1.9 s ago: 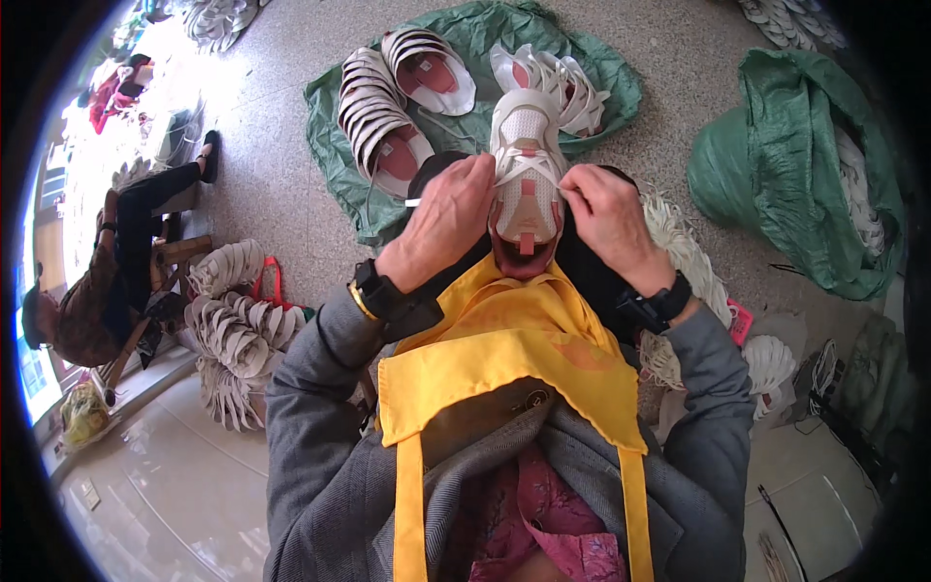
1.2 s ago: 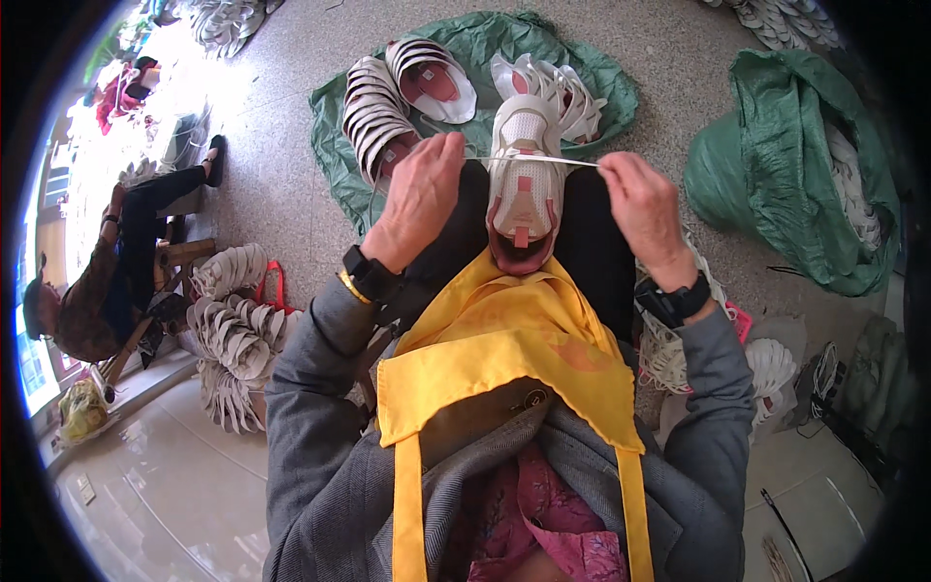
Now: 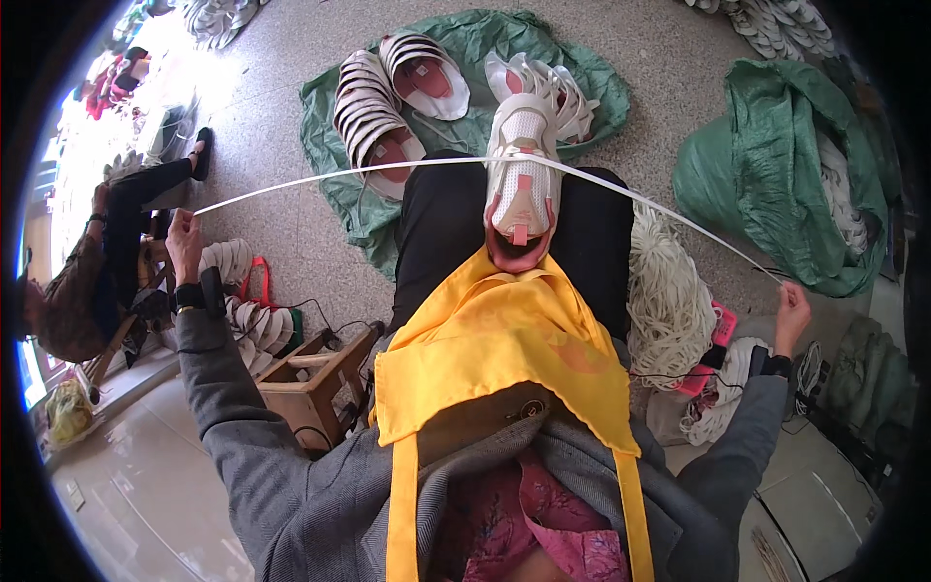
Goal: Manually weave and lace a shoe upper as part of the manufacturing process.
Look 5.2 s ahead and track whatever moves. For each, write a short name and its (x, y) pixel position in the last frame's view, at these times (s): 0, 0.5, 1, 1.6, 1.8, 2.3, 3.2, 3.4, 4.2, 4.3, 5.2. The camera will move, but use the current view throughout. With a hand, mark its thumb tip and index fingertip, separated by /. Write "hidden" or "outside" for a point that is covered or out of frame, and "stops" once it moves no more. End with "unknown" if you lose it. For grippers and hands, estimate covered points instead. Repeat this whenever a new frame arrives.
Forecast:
left hand: (194, 212)/(191, 217) (184, 194)/(182, 192) (412, 226)/(404, 232) (480, 174)/(468, 172) (483, 174)/(471, 172) (490, 153)/(479, 157) (503, 157)/(485, 156) (500, 158)/(480, 150) (511, 171)/(493, 156) stops
right hand: (785, 287)/(786, 283) (783, 271)/(783, 270) (606, 215)/(596, 211) (566, 162)/(559, 134) (564, 163)/(558, 138) (561, 165)/(558, 154) (557, 164)/(557, 154) (562, 160)/(570, 152) (563, 171)/(561, 152) (563, 172)/(561, 151) (568, 175)/(567, 163)

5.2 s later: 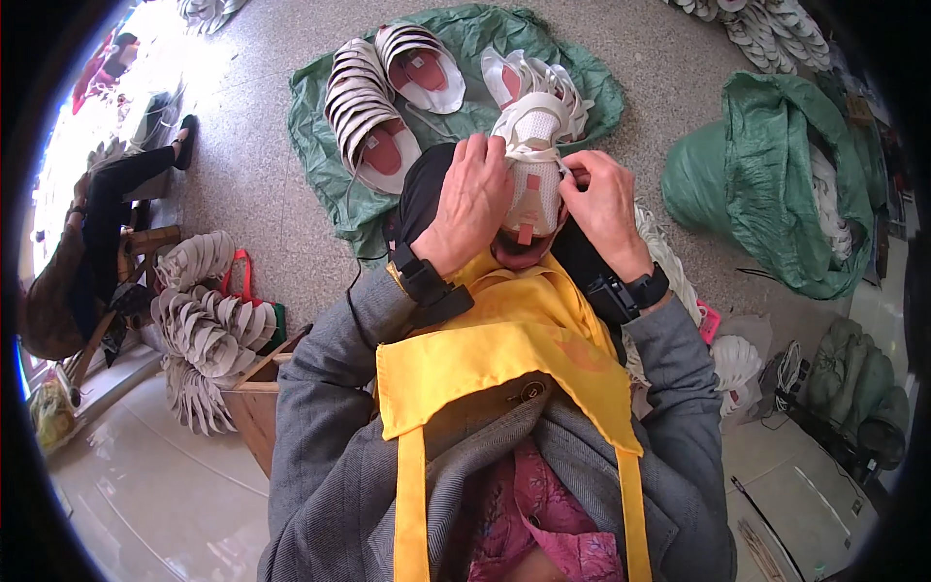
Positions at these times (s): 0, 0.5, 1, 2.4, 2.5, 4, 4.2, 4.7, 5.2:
left hand: (508, 172)/(500, 153) (499, 179)/(502, 157) (498, 171)/(501, 156) (504, 164)/(502, 156) (505, 163)/(503, 157) (433, 164)/(425, 152) (508, 160)/(499, 150) (507, 150)/(505, 147) (507, 162)/(505, 150)
right hand: (569, 174)/(568, 162) (570, 179)/(566, 166) (562, 176)/(560, 167) (578, 195)/(582, 201) (579, 194)/(582, 200) (675, 220)/(666, 208) (602, 190)/(593, 177) (577, 187)/(571, 183) (567, 188)/(566, 187)

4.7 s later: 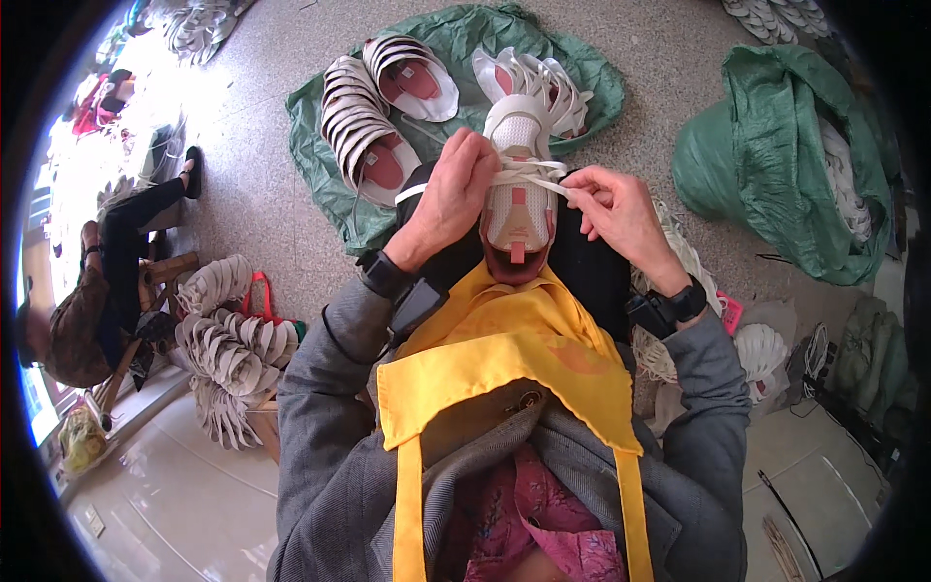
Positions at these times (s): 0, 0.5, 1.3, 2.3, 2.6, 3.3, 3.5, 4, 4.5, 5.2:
left hand: (493, 162)/(491, 158) (495, 173)/(492, 161) (492, 163)/(490, 161) (495, 188)/(486, 172) (504, 174)/(490, 165) (501, 183)/(485, 177) (453, 188)/(435, 189) (444, 190)/(425, 188) (458, 191)/(442, 189) (386, 186)/(376, 186)
right hand: (572, 192)/(566, 187) (561, 194)/(560, 192) (560, 194)/(558, 192) (548, 168)/(555, 154) (528, 168)/(523, 172) (546, 188)/(547, 156) (553, 192)/(551, 161) (574, 203)/(578, 198) (550, 183)/(554, 175) (626, 209)/(629, 204)

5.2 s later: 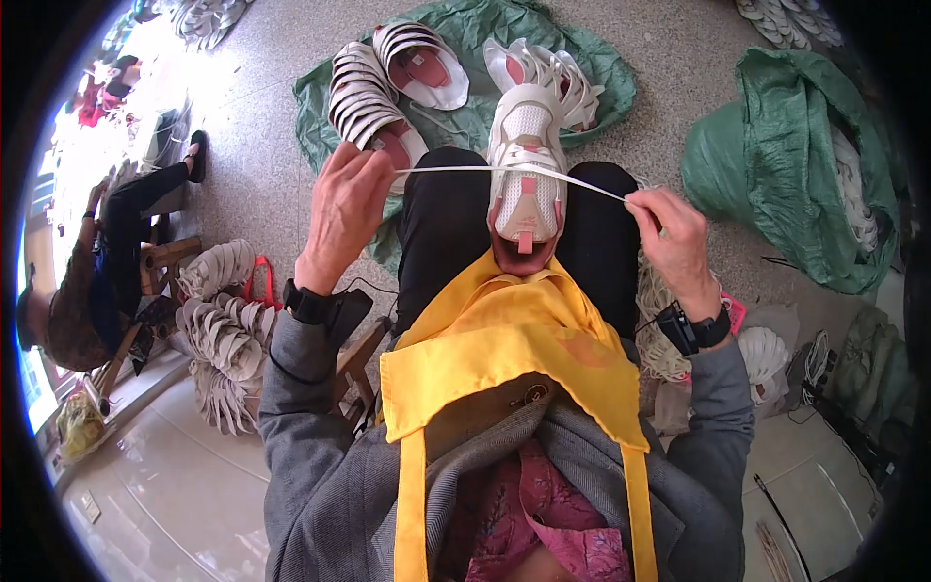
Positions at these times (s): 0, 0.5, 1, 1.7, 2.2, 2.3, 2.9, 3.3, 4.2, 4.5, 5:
left hand: (393, 172)/(383, 172) (283, 205)/(276, 208) (215, 227)/(211, 232) (192, 176)/(191, 180) (463, 206)/(455, 206) (470, 195)/(463, 195) (478, 174)/(474, 171) (485, 163)/(480, 160) (494, 168)/(486, 165) (496, 164)/(487, 164) (495, 173)/(489, 170)
right hand: (636, 204)/(639, 199) (735, 251)/(733, 244) (766, 267)/(764, 260) (758, 227)/(751, 221) (584, 194)/(581, 182) (580, 181)/(574, 160) (570, 168)/(566, 158) (563, 173)/(564, 166) (575, 174)/(575, 164) stops

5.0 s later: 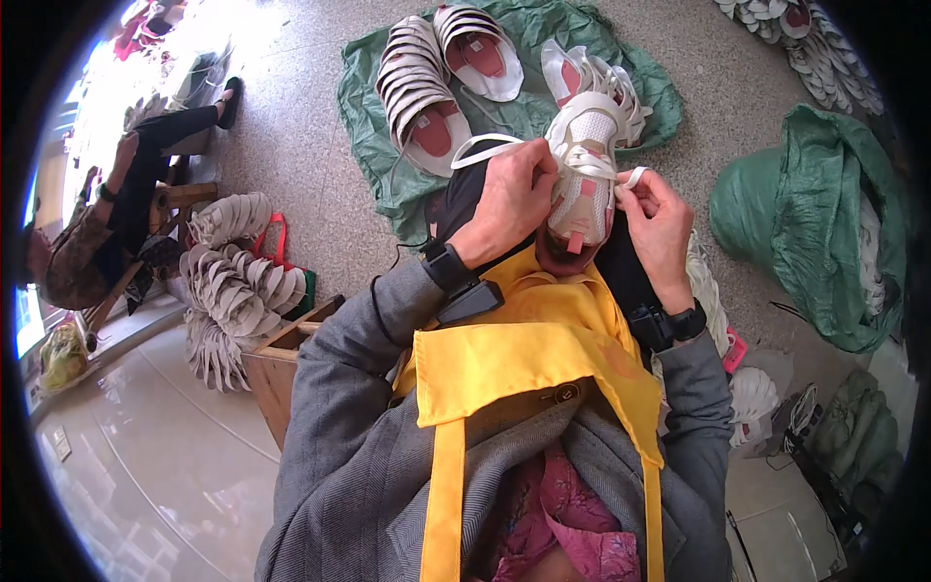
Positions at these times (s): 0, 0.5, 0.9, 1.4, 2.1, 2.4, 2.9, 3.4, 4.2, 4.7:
white shoelace: (585, 162) (588, 165) (586, 167) (588, 165) (588, 156) (587, 153) (577, 149) (577, 155) (614, 175) (583, 179)
left hand: (550, 170)/(545, 167) (559, 163)/(557, 157) (556, 173)/(543, 159) (557, 188)/(552, 166) (548, 184)/(551, 166) (558, 175)/(554, 157) (556, 180)/(556, 164) (555, 168)/(554, 154) (588, 186)/(584, 182) (308, 160)/(310, 170)
right hand: (621, 187)/(624, 178) (620, 186)/(623, 175) (614, 197)/(631, 182) (616, 194)/(623, 181) (618, 183)/(618, 175) (614, 170)/(619, 166) (571, 173)/(571, 166) (589, 170)/(594, 173) (672, 149)/(666, 172) (787, 299)/(785, 303)

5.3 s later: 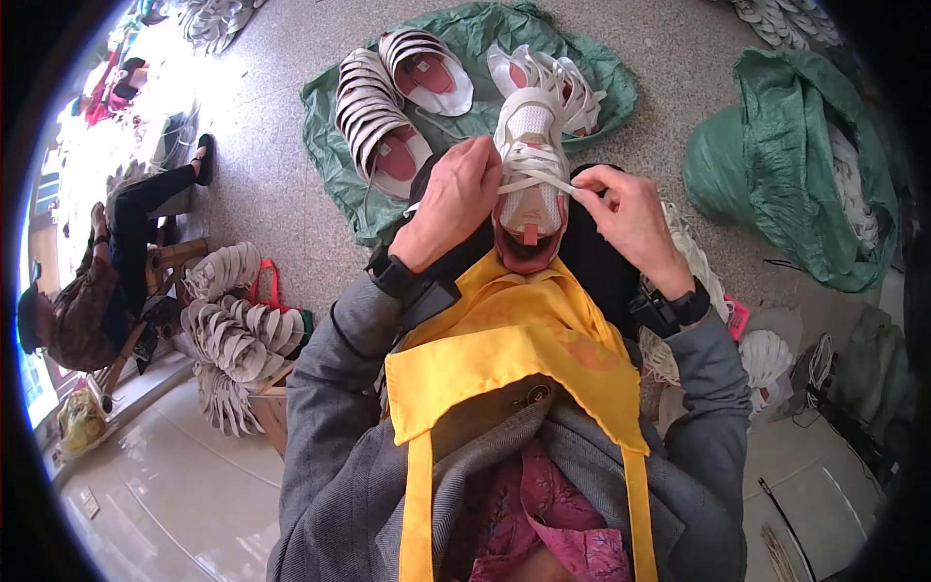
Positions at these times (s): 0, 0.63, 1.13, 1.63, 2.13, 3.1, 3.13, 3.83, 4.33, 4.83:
left hand: (498, 167)/(490, 161) (497, 153)/(503, 140) (513, 156)/(508, 152) (507, 174)/(502, 160) (514, 188)/(500, 182) (517, 190)/(500, 182) (518, 190)/(500, 181) (507, 196)/(486, 195) (486, 199)/(468, 199) (485, 200)/(470, 201)
right hand: (582, 191)/(584, 184) (565, 186)/(571, 183) (565, 186)/(572, 184) (609, 229)/(616, 235) (611, 213)/(615, 214) (562, 156)/(565, 165) (562, 154)/(565, 164) (557, 169)/(560, 167) (562, 200)/(572, 194) (568, 200)/(577, 194)

